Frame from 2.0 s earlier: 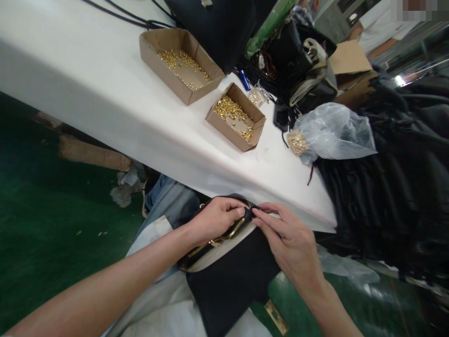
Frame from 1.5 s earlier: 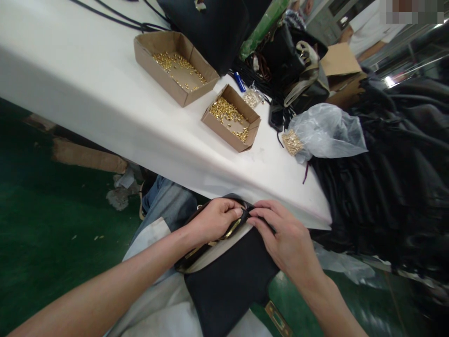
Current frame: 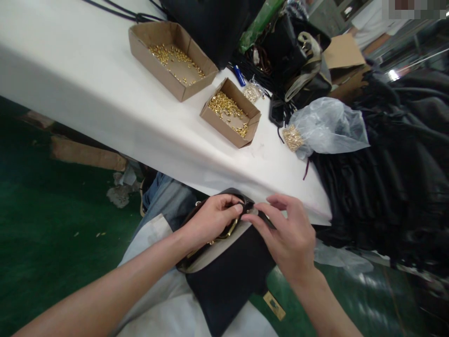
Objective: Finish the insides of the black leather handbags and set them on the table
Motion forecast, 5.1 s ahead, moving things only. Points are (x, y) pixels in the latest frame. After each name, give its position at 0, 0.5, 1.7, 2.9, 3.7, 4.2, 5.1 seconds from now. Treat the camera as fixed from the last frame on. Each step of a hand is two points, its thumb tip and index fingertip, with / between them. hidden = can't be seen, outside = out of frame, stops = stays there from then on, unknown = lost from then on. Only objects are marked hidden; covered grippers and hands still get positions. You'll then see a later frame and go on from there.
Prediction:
black leather handbag with gold clasp and beige lining: (226, 257) (234, 267) (232, 275) (226, 269) (232, 266) (236, 266) (243, 256)
left hand: (249, 206)/(246, 211) (253, 221)/(257, 222) (251, 243)/(260, 250) (261, 242)/(265, 245) (254, 234)/(260, 242) (265, 242)/(270, 238) (270, 212)/(267, 224)
right hand: (249, 215)/(252, 210) (255, 239)/(251, 222) (264, 245)/(260, 243) (270, 247)/(265, 246) (270, 242)/(263, 243) (277, 242)/(271, 240) (278, 227)/(270, 225)

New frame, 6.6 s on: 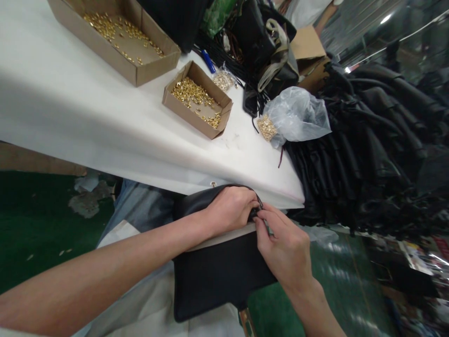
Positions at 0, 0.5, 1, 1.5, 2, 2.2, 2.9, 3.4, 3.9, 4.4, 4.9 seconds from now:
black leather handbag with gold clasp and beige lining: (221, 248) (225, 246) (226, 242) (225, 242) (236, 234) (239, 232) (243, 230) (249, 223) (249, 224) (250, 222) (248, 216)
left hand: (256, 203)/(256, 209) (260, 204)/(264, 210) (262, 202)/(266, 206) (259, 206)/(265, 208) (258, 201)/(266, 209) (259, 201)/(267, 209) (250, 209)/(258, 219) (254, 213)/(260, 213) (255, 212)/(256, 215) (253, 208)/(256, 213) (253, 204)/(254, 208)
right hand: (260, 216)/(254, 214) (265, 215)/(260, 212) (269, 211)/(264, 210) (268, 207)/(264, 208) (270, 207)/(265, 208) (273, 208)/(266, 209) (267, 222)/(263, 221) (268, 223)/(260, 221) (266, 226)/(258, 223) (266, 223)/(259, 220) (266, 218)/(258, 218)

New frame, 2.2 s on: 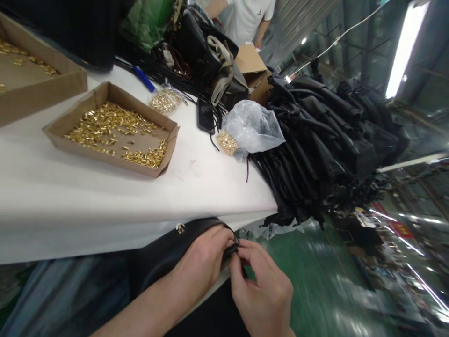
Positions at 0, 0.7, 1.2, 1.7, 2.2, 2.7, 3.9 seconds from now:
black leather handbag with gold clasp and beige lining: (203, 307) (207, 303) (213, 294) (214, 292) (214, 290) (211, 281) (198, 235)
left hand: (226, 242)/(236, 251) (216, 261)/(227, 270) (216, 280)/(228, 265) (217, 277)/(224, 268) (214, 270)/(222, 266) (215, 263)/(220, 260) (210, 261)/(215, 267)
right hand: (242, 252)/(234, 257) (237, 274)/(231, 278) (238, 276)/(229, 277) (238, 280)/(227, 279) (237, 275)/(227, 275) (236, 269)/(226, 272) (229, 267)/(222, 267)

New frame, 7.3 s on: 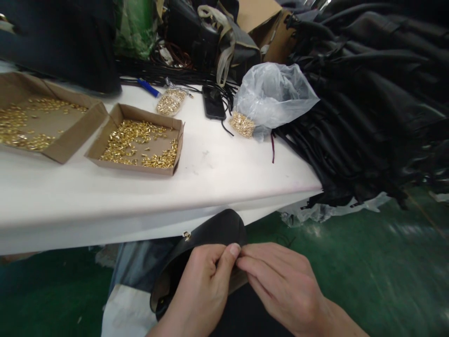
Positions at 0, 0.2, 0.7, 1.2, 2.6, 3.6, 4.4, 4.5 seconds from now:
black leather handbag with gold clasp and beige lining: (230, 290) (188, 271) outside outside (194, 303) (196, 307) (197, 291) (196, 291)
left hand: (239, 244)/(222, 275) (239, 262)/(236, 284) (237, 286)/(240, 289) (237, 299)/(246, 301) (235, 312)/(243, 279) (228, 307)/(237, 325) (230, 295)/(237, 303) (228, 298)/(238, 300)
right hand: (249, 264)/(235, 266) (249, 272)/(243, 288) (255, 278)/(244, 289) (261, 271)/(236, 267) (251, 290)/(241, 285) (242, 291)/(240, 293) stops

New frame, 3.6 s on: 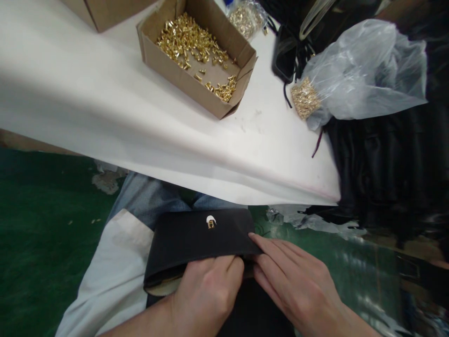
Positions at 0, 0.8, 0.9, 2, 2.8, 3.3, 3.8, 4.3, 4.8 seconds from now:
black leather handbag with gold clasp and beige lining: (202, 255) (205, 242) (205, 242) (208, 239) (210, 246) (214, 241) stops
left hand: (232, 265)/(239, 282) (238, 257)/(242, 265) (237, 259)/(244, 264) (239, 266)/(238, 259) (244, 267)/(241, 257) (245, 258)/(236, 256) (249, 256)/(240, 248) (246, 257)/(246, 245) (250, 252)/(249, 241)
right hand: (261, 260)/(252, 260) (260, 257)/(252, 257) (261, 258)/(251, 257) (261, 263)/(248, 253) (259, 260)/(249, 252) (261, 249)/(254, 249) (263, 249)/(253, 249) (260, 250)/(250, 247) (266, 245)/(250, 242)

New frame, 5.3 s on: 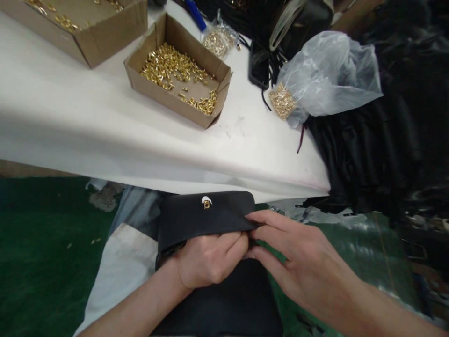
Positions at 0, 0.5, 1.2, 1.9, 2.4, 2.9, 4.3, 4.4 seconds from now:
black leather handbag with gold clasp and beige lining: (208, 232) (206, 233) (208, 234) (204, 228) (206, 231) (203, 226) (200, 224) (198, 226)
left hand: (244, 248)/(247, 242) (239, 245)/(244, 242) (237, 239)/(240, 238) (236, 239)/(243, 227) (238, 236)/(241, 240) (237, 232)/(242, 230) (242, 245)/(246, 231) (244, 249)/(246, 242)
right hand: (257, 241)/(248, 246) (254, 241)/(247, 243) (261, 242)/(248, 243) (254, 239)/(242, 231) (255, 245)/(241, 230) (257, 243)/(243, 240) (260, 234)/(250, 241) (257, 238)/(249, 246)

